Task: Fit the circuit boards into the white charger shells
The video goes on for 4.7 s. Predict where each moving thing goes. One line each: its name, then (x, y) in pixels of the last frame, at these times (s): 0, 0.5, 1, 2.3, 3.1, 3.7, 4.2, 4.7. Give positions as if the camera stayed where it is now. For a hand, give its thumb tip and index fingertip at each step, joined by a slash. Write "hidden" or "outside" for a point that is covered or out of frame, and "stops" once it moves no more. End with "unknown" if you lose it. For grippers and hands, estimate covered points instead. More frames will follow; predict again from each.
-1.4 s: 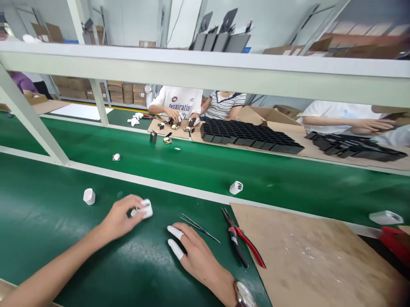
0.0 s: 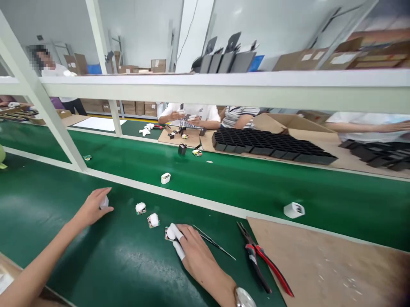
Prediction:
white charger shell: (104, 202) (127, 221) (156, 244) stops
circuit board with white cap: (170, 233) (178, 241) (169, 247) (158, 244) (161, 248) hidden hidden hidden
left hand: (113, 205)/(111, 190) (167, 250)/(178, 241) (160, 261)/(163, 239) (158, 254)/(161, 230) (158, 256)/(162, 232) (157, 256)/(161, 231) (156, 260)/(161, 230) (156, 258)/(160, 235)
right hand: (179, 241)/(169, 228) (186, 251)/(178, 232) (179, 256)/(175, 242) (176, 259)/(165, 250) (164, 259)/(160, 240) (159, 254)/(155, 243) (165, 261)/(159, 254) (174, 245)/(167, 227)

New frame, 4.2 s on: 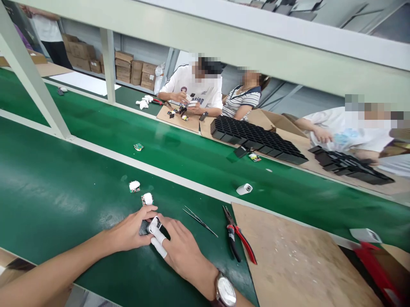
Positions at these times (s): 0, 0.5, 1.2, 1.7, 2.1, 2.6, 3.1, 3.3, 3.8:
white charger shell: (154, 225) (153, 225) (156, 224) (156, 224) (155, 224) (158, 225) (158, 224) (163, 217) (142, 149)
metal tweezers: (201, 222) (201, 222) (193, 216) (166, 233) (162, 232) (169, 230) (197, 215) (232, 226) (232, 226)
left hand: (150, 237)/(157, 210) (151, 235)/(157, 216) (151, 232)/(157, 230) (153, 232)/(154, 217) (153, 232)/(156, 221) (154, 232)/(159, 226) (155, 234)/(158, 236) (158, 222)/(162, 222) (140, 153)/(137, 145)
right hand: (159, 238)/(153, 232) (172, 226)/(166, 210) (205, 227)/(195, 225) (184, 251)/(174, 250) (178, 248)/(169, 251) (188, 244)/(177, 242) (197, 217)/(190, 211) (179, 213)/(174, 203) (191, 190)/(191, 176)

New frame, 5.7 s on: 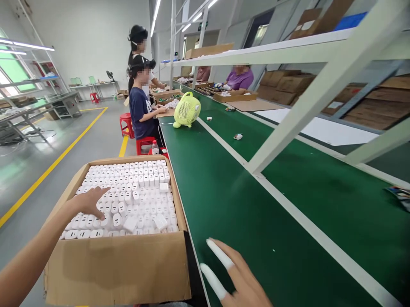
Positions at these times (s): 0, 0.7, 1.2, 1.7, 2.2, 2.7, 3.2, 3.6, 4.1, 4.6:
bunch of white charger shells: hidden (119, 208) (124, 207) (121, 209) (188, 197) (264, 255) (273, 250) (314, 242) (288, 242) (275, 239)
left hand: (101, 218)/(108, 188) (113, 227)/(123, 192) (113, 223)/(128, 191) (111, 214)/(127, 184) (179, 203)/(201, 168) (236, 259)/(275, 221) (269, 269)/(268, 225) (291, 248)/(313, 226) (250, 248)/(278, 259) (249, 206)/(249, 195)
right hand: (211, 267)/(208, 242) (134, 215)/(130, 201) (132, 216)/(127, 201) (130, 217)/(125, 200) (195, 205)/(189, 181) (276, 288)/(275, 239) (274, 253)/(274, 247) (312, 267)/(300, 245) outside/(284, 260) (314, 264)/(305, 251)

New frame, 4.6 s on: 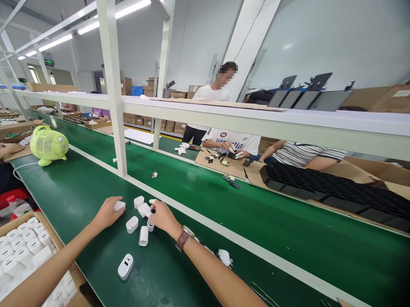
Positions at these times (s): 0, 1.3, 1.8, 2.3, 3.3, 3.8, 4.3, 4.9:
circuit board with white cap: (154, 175) (154, 175) (154, 175) (191, 185) (226, 243) hidden hidden hidden
left hand: (124, 206)/(124, 198) (118, 265)/(129, 245) unknown
right hand: (155, 214)/(151, 211) (149, 228)/(153, 195) (156, 213)/(159, 187) (185, 187)/(185, 183) (230, 238)/(218, 225) (109, 272)/(100, 259) outside outside

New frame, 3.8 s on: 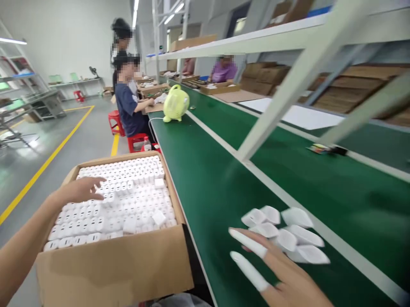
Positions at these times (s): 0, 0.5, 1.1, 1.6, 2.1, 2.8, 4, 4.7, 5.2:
bunch of white charger shells: hidden (106, 226) (97, 226) (100, 227) (158, 194) (227, 212) (239, 218) (235, 221) (226, 219)
left hand: (104, 195)/(105, 181) (92, 233)/(105, 216) (85, 235)/(96, 216) (87, 237)/(100, 216) (149, 197)/(159, 182) (207, 220)/(224, 187) (249, 204)/(249, 181) (230, 229)/(248, 211) (261, 215)/(237, 221)
right hand: (220, 243)/(211, 224) (144, 222)/(137, 222) (114, 230)/(111, 224) (107, 237)/(105, 223) (161, 209)/(164, 197) (259, 265)/(265, 242) (298, 298)/(299, 274) (256, 253)/(245, 243) (263, 249)/(249, 236)

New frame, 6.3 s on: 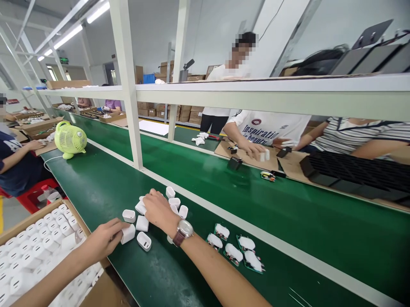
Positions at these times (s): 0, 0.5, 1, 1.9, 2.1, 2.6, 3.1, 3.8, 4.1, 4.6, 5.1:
circuit board with white cap: (128, 152) (128, 152) (128, 152) (128, 152) (128, 152) (181, 166) (276, 213) outside outside outside outside
bunch of white charger shells: (172, 203) (172, 203) (172, 203) (164, 202) (164, 200) (156, 201) stops
bunch of white charger shells: (136, 228) (134, 229) (135, 228) (156, 221) (157, 220) (151, 220) stops
white charger shell: (144, 241) (144, 241) (144, 241) (171, 234) (167, 230) (166, 230) (166, 230) (165, 230) (171, 226) (211, 269) (229, 290)
left hand: (122, 231)/(131, 229) (130, 249)/(131, 205) (137, 250)/(131, 205) (165, 252)/(165, 216) (163, 232)/(163, 204) (172, 176)/(174, 166) (233, 199)/(231, 193) (173, 237)/(166, 228) (187, 240)/(181, 235) (224, 284)/(221, 286) outside/(245, 276)
right hand: (150, 208)/(145, 210) (144, 208)/(141, 213) (144, 223)/(144, 226) (181, 195)/(171, 191) (180, 200)/(174, 192) outside/(321, 302) outside outside/(247, 292) outside/(253, 299) outside outside/(271, 288)

